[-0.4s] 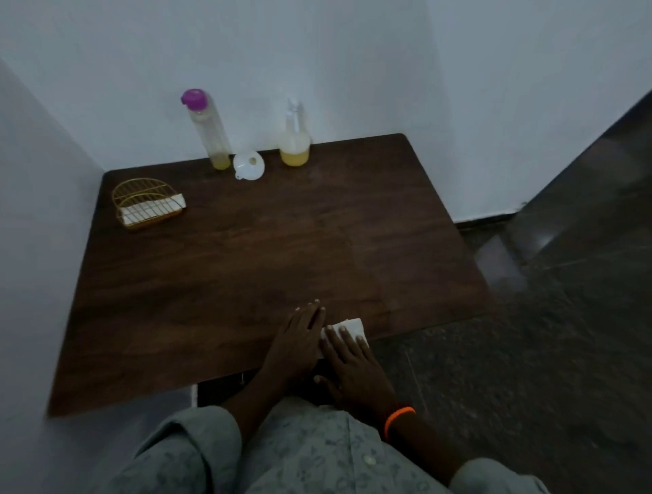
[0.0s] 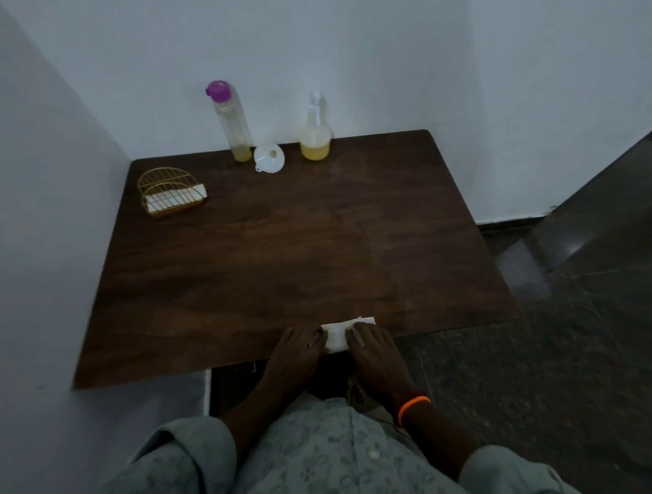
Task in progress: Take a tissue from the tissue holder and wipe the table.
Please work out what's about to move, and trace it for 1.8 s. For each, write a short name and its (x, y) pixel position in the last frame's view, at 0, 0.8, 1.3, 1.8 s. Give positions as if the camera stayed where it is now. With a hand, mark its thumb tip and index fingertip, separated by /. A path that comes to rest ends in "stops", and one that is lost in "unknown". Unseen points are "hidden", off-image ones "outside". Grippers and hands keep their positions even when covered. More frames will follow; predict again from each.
white folded tissue: (343, 334) (342, 343) (428, 276) (513, 228)
left hand: (319, 356)/(320, 341) (322, 333)/(322, 331) (403, 259)/(401, 258) (495, 210)/(497, 210)
right hand: (354, 364)/(353, 340) (363, 341)/(363, 337) (448, 284)/(448, 279) (529, 240)/(525, 236)

